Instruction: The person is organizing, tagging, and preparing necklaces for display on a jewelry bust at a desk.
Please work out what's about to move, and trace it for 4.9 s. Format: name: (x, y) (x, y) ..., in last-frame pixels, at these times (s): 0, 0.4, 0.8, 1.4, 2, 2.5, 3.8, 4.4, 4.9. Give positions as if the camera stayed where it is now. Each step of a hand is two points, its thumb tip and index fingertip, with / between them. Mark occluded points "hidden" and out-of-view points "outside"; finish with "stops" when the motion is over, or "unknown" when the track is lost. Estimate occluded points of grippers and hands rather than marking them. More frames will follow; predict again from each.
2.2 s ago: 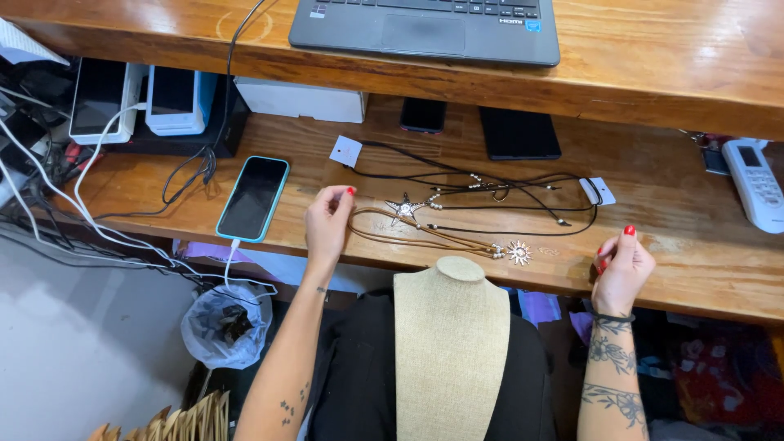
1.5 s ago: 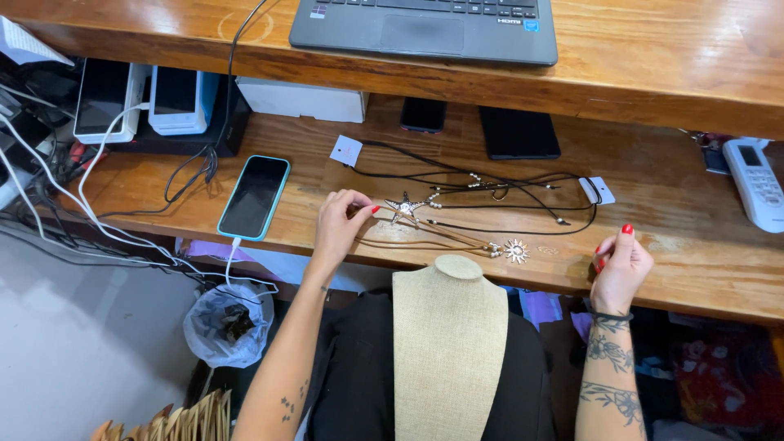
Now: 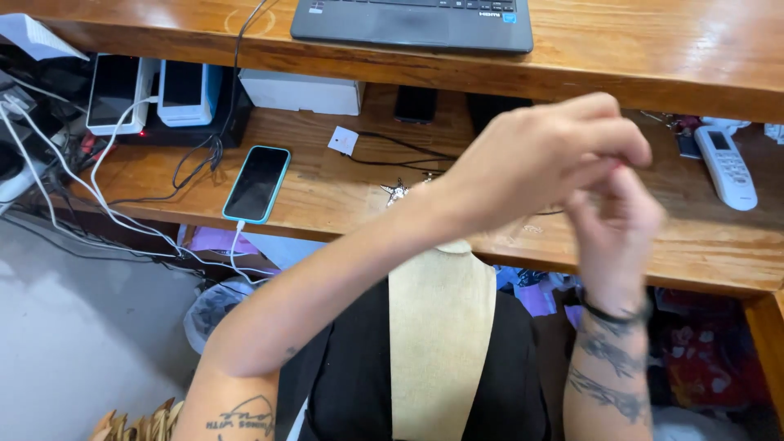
tan cord necklace with sun pendant: hidden hidden (442, 359) (445, 333) (444, 338) stops
black cord necklace with star pendant: (423, 186) (423, 186) (423, 186) (423, 186) (423, 186) (483, 188) (438, 158) (475, 216) (445, 313)
left hand: (619, 166)/(637, 160) outside (448, 278)/(447, 282) (438, 229)/(447, 223) (438, 239)/(441, 234) (390, 205)/(392, 210) (466, 143)/(483, 143) (378, 315)/(386, 313) (425, 378)/(438, 381)
right hand: (557, 182)/(572, 168) (626, 397)/(592, 403) (473, 288)/(478, 297) (469, 238)/(467, 230) (468, 245)/(462, 239) (585, 182)/(611, 182) (466, 82)/(495, 83) (633, 96)/(592, 112) (459, 203)/(456, 200)

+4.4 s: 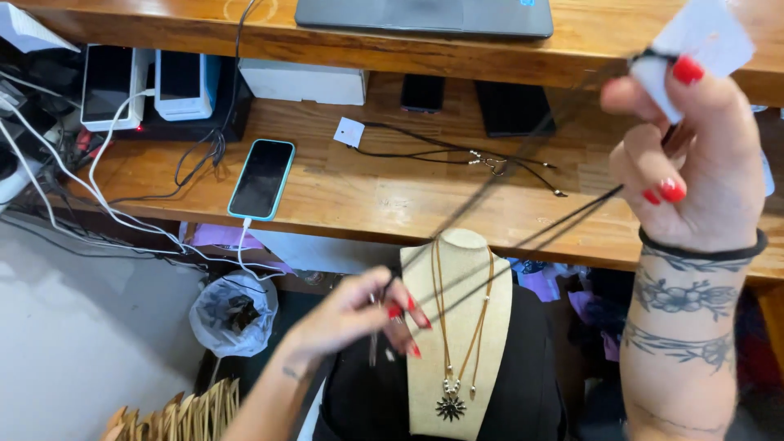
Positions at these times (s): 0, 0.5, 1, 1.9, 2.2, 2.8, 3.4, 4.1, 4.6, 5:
black cord necklace with star pendant: (521, 214) (463, 305) (458, 315) (457, 324) stops
black cord necklace with heart pendant: (441, 152) (441, 152) (441, 152) (441, 152) (441, 152) (442, 154) (553, 143) (531, 275) (460, 300) (460, 305)
left hand: (397, 310)/(405, 308) (440, 369)/(453, 372) (439, 374)/(454, 379) (414, 403)/(427, 404) (380, 295)/(391, 293) (363, 146)/(338, 136) (581, 106)/(574, 104) (509, 184)/(493, 185) (465, 198)/(459, 199) (460, 214)/(452, 216)
right hand: (686, 79)/(641, 97) (473, 192)/(469, 189) (456, 218)/(463, 214) (468, 213)/(473, 208) (516, 187)/(503, 208) (529, 189)/(508, 209) (545, 145)/(579, 118) (526, 400)/(517, 399) (445, 363)/(435, 343) (468, 403)/(471, 363)

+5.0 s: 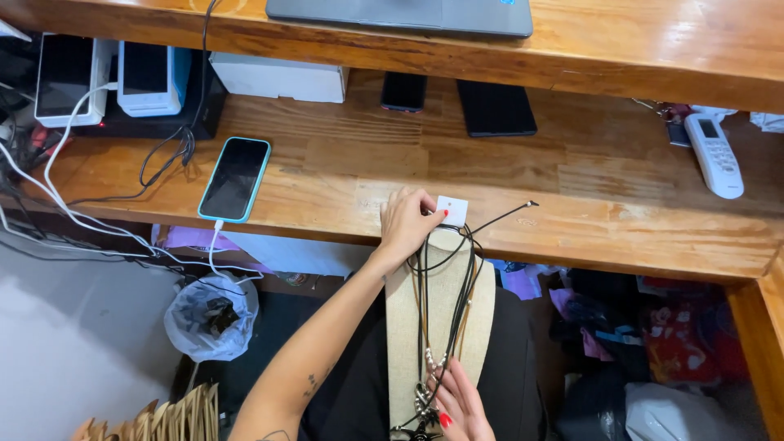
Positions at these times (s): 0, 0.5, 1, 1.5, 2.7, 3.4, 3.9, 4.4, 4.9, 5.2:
black cord necklace with heart pendant: (443, 306) (441, 305) (441, 305) (437, 301) (439, 291) (437, 290) (457, 293) (529, 299) (523, 209) (488, 161)
left hand: (443, 214)/(435, 216) (403, 188)/(404, 185) (397, 199)/(400, 192) (441, 195)/(431, 189) (453, 196)/(449, 194) (451, 199)/(447, 198) (485, 213)/(478, 215) (576, 230)/(552, 231) (448, 117)/(434, 122) (395, 131)/(397, 131)
right hand: (451, 407)/(454, 365) (516, 396)/(520, 369) (513, 189)/(502, 185) (482, 199)/(474, 197) (466, 203)/(467, 199) (464, 205)/(462, 199) (497, 239)/(468, 205) (503, 358)/(454, 375) (574, 280)/(545, 301) (543, 188)/(535, 215)

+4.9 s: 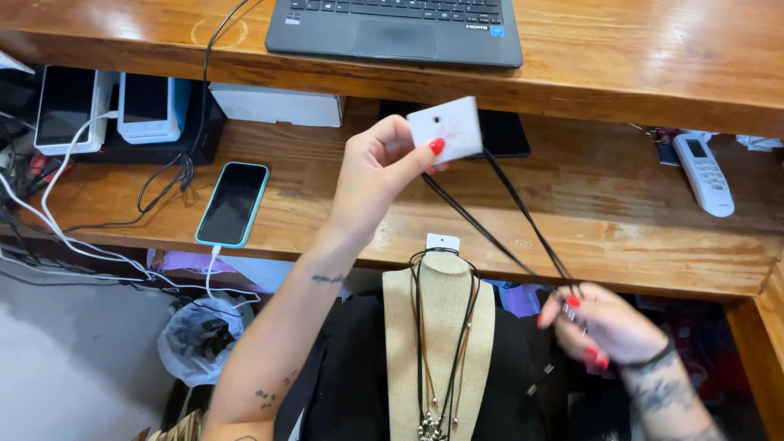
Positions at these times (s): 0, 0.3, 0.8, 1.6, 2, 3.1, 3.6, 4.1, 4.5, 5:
black cord necklace with star pendant: (442, 345) (442, 345) (442, 345) (442, 345) (440, 337) (455, 341) (482, 345) (468, 258) (445, 205) (450, 204)
black cord necklace with heart pendant: (514, 239) (480, 189) (430, 181) (423, 180) stops
left hand: (440, 149)/(427, 153) (389, 157)/(392, 157) (349, 164)/(339, 168) (340, 162)/(330, 149) (443, 243)/(437, 232) (489, 255)/(493, 238) (446, 416)/(495, 421) (365, 313)/(381, 350) (374, 203)/(366, 221) (384, 194)/(361, 192)
right hand: (568, 302)/(540, 323) (535, 210)/(529, 236) (472, 198)/(477, 212) (571, 190)/(572, 212) (584, 188)/(570, 211) (549, 291)/(498, 233) (527, 259)/(518, 271) (580, 191)/(577, 187) (541, 195)/(540, 191) (537, 198)/(538, 201)

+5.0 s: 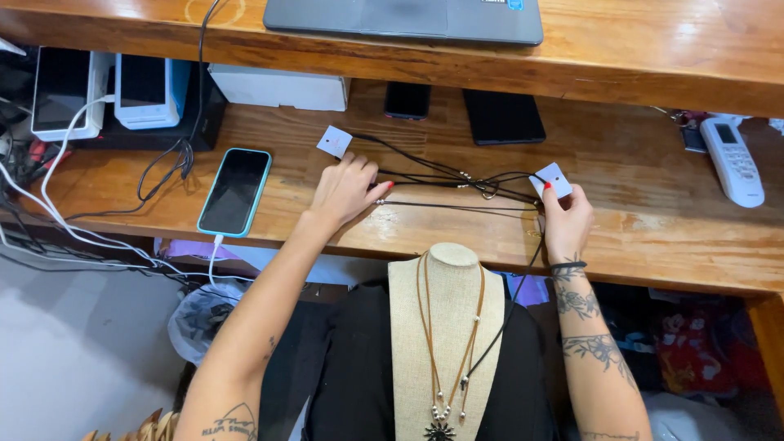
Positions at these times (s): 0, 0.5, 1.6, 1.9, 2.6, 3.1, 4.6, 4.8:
tan cord necklace with sun pendant: (450, 347) (450, 347) (450, 347) (450, 347) (450, 347) (450, 347) (486, 361) (487, 359)
black cord necklace with star pendant: (459, 196) (453, 197) (442, 203) (448, 207) (445, 192) (438, 190) (442, 195) (442, 195)
left hand: (390, 185)/(366, 182) (550, 252)/(535, 242) (351, 211)/(348, 221) (374, 225)/(379, 203) (360, 186)/(365, 183) (427, 242)/(431, 241) (521, 292)/(565, 299) (477, 318)/(513, 277)
right hand: (551, 189)/(553, 192) (553, 176)/(556, 180) (534, 202)/(543, 214) (534, 207)/(563, 190) (505, 209)/(512, 181) (522, 196)/(535, 172) (465, 415)/(454, 431) (498, 422)/(484, 439)

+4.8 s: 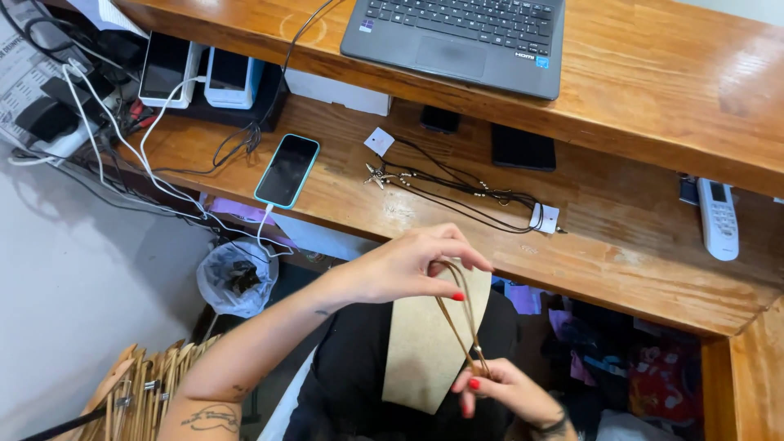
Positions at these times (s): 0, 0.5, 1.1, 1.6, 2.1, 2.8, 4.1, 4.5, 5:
tan cord necklace with sun pendant: (467, 333) (479, 250) (445, 225) stops
left hand: (462, 295)/(491, 272) (428, 208)/(428, 214) (392, 193)/(393, 194) (390, 190)/(390, 187) (389, 191)/(389, 191) (388, 194)/(388, 193) (394, 194)/(391, 193) (396, 201)/(392, 199) (375, 208)/(366, 203)
right hand: (467, 380)/(454, 391) (519, 266)/(517, 281) (488, 244)/(497, 243) (581, 236)/(548, 252) (568, 231)/(539, 252) (562, 231)/(537, 252) (553, 230)/(535, 254) (551, 229)/(537, 258) (547, 231)/(538, 261)

